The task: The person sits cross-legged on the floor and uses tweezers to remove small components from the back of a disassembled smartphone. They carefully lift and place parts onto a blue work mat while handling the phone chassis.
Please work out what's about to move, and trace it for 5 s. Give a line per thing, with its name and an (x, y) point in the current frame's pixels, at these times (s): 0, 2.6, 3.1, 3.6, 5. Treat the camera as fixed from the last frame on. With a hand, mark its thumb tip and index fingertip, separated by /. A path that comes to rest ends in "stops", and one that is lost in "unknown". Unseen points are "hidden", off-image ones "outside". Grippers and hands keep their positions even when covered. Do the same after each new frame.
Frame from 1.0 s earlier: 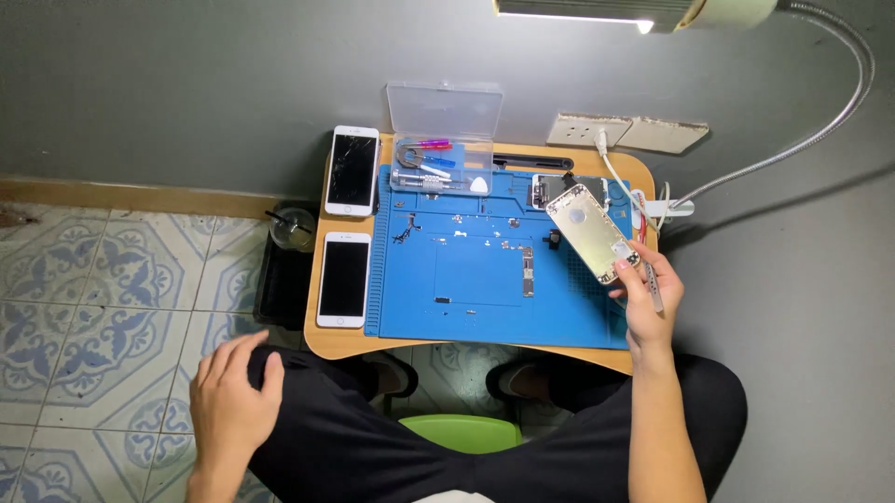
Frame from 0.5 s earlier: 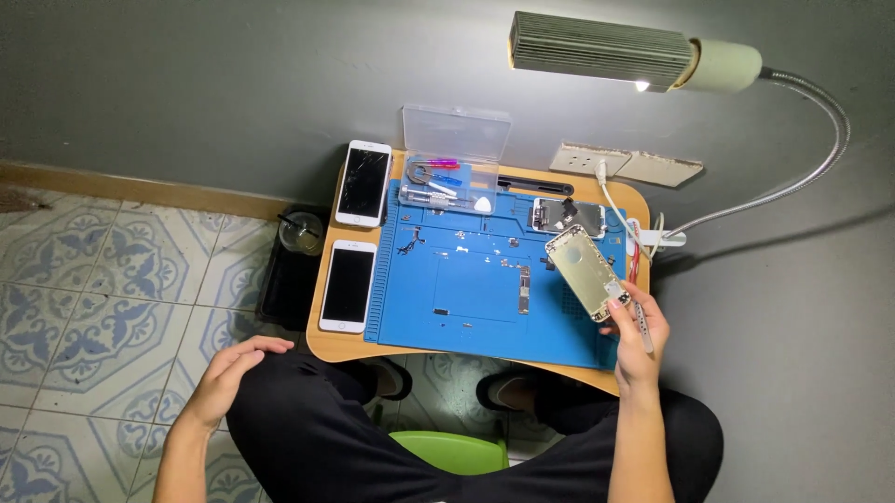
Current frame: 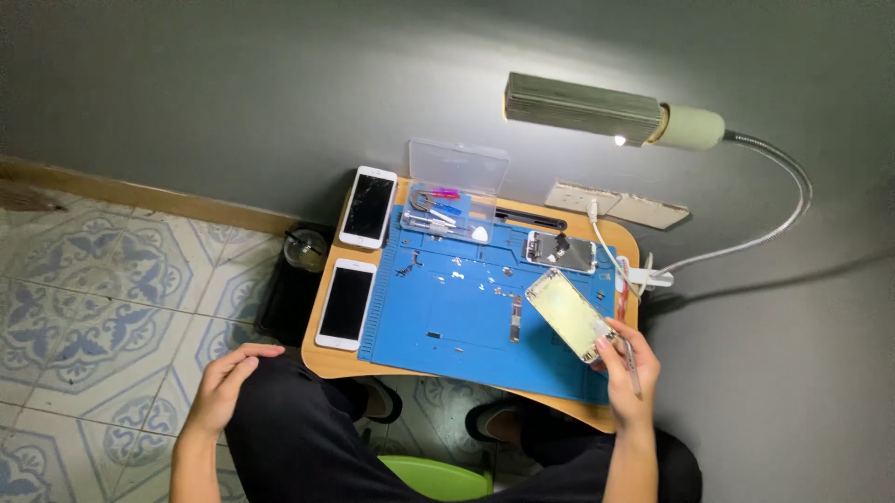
gold phone chassis: (571, 316) (633, 378) (545, 351) (489, 293) (474, 277)
metal tweezers: (632, 367) (698, 453) (605, 410) (558, 324) (544, 335)
right hand: (599, 339)/(604, 321) (669, 416)/(679, 395) (577, 377)/(588, 356) (527, 306)/(531, 284) (504, 308)/(509, 296)

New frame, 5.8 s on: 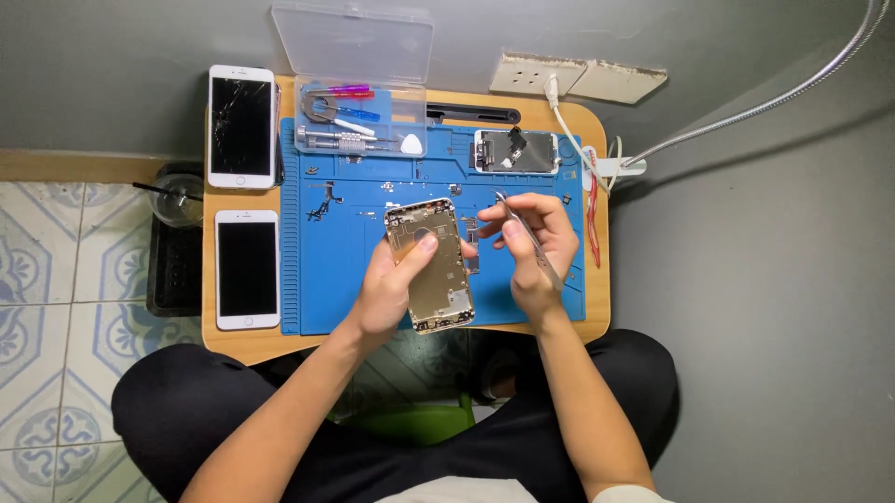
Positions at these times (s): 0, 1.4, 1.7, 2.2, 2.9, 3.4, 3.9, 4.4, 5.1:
gold phone chassis: (431, 265) (427, 277) (425, 278) (426, 276) (432, 279) stops
metal tweezers: (531, 243) (500, 282) (500, 284) (498, 283) (492, 282) (492, 284) (481, 286) (480, 284) (488, 284)
left hand: (438, 236)/(463, 241) (417, 245)/(439, 201) (406, 242)/(437, 201) (412, 245)/(438, 205) (421, 251)/(442, 207) (419, 249)/(443, 208) (441, 262)/(445, 211) (454, 274)/(447, 214) (453, 272)/(447, 212)
right hand: (509, 220)/(509, 207) (480, 255)/(472, 242) (482, 261)/(472, 249) (478, 255)/(469, 246) (471, 250)/(465, 245) (471, 254)/(468, 252) (458, 259)/(459, 259) stops

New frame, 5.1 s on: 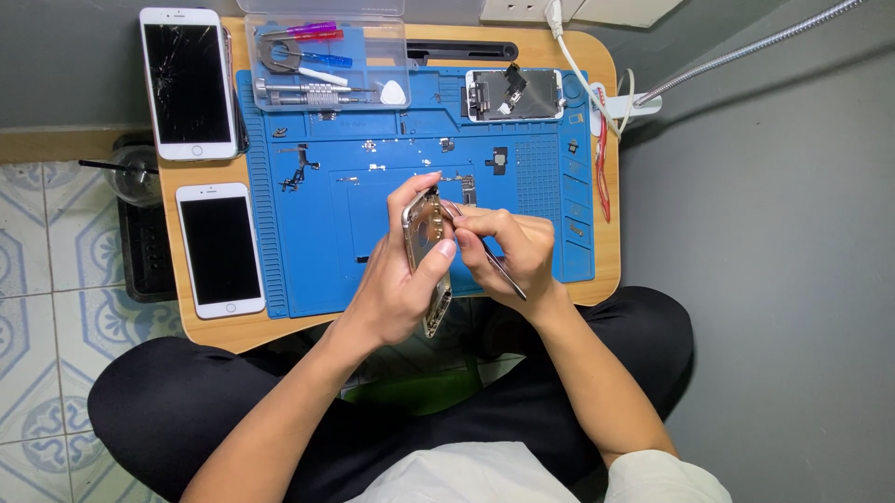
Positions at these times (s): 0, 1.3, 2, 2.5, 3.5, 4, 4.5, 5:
gold phone chassis: (429, 261) (409, 248) (380, 225) (382, 223) (394, 231) (394, 233) (400, 233) (412, 233)
metal tweezers: (491, 257) (513, 251) (515, 213) (509, 195) (465, 232) (471, 237) stops
left hand: (449, 248)/(438, 175) (346, 193)/(418, 152) (299, 178)/(374, 130) (311, 170)/(393, 147) (342, 191)/(407, 147) (338, 205)/(389, 141) (367, 213)/(395, 145) (418, 236)/(393, 147)
right hand: (456, 225)/(455, 226) (483, 220)/(468, 209) (483, 210)/(497, 169) (529, 271)/(505, 144) (448, 226)/(428, 215) (445, 227)/(426, 216) (441, 226)/(423, 214) (437, 226)/(419, 214)

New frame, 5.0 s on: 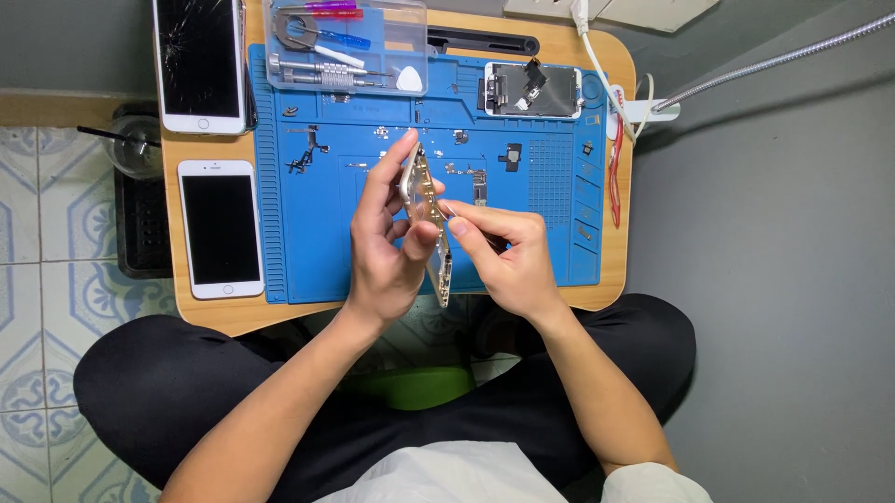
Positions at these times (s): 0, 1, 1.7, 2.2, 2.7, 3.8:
gold phone chassis: (427, 224) (457, 216) (467, 214) (469, 216) (467, 218) (429, 215)
metal tweezers: (482, 235) (492, 221) (495, 217) hidden hidden hidden
left hand: (435, 228)/(411, 133) (500, 263)/(447, 157) (507, 263)/(468, 156) (505, 268)/(468, 160) (504, 274)/(466, 161) (380, 158)/(468, 166)
right hand: (450, 219)/(432, 206) (469, 213)/(443, 189) (471, 217)/(449, 190) (474, 215)/(449, 188) (471, 218)/(450, 188) (510, 205)/(488, 182)

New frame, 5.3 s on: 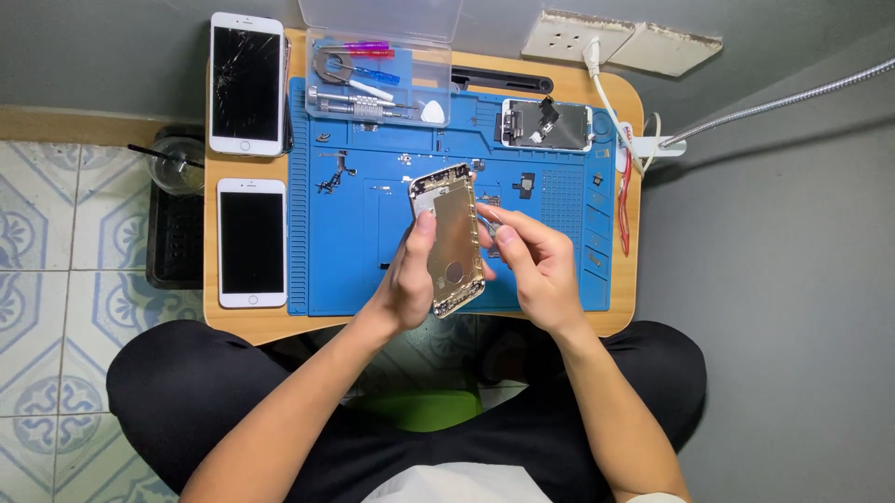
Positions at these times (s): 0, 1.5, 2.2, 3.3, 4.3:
gold phone chassis: (449, 240) (459, 246) (460, 250) (466, 261) (475, 268)
left hand: (426, 218)/(487, 216) (459, 217)/(489, 248) (459, 215)/(484, 249) (456, 244)/(468, 183) (458, 246)/(486, 193)
right hand: (500, 229)/(477, 207) (485, 234)/(467, 214) (482, 235)/(465, 215) (492, 231)/(472, 212) (500, 225)/(482, 214)

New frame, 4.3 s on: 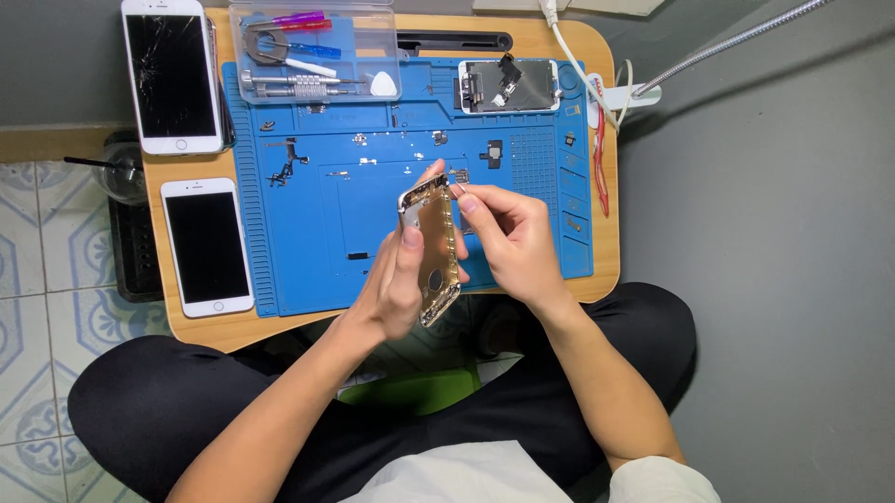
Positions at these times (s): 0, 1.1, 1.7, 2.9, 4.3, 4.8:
gold phone chassis: (435, 250) (428, 258) (428, 259) (404, 235) (390, 225) (394, 224)
metal tweezers: (468, 198) (483, 193) (486, 192) (459, 214) (467, 235) (466, 234)
left hand: (408, 229)/(441, 167) (409, 213)/(483, 220) (410, 213)/(479, 230) (358, 196)/(453, 207) (346, 201)/(432, 211) (355, 204)/(416, 225)
right hand: (460, 200)/(440, 190) (478, 192)/(465, 214) (478, 195)/(466, 218) (443, 217)/(418, 200) (449, 229)/(420, 204) (447, 228)/(420, 205)

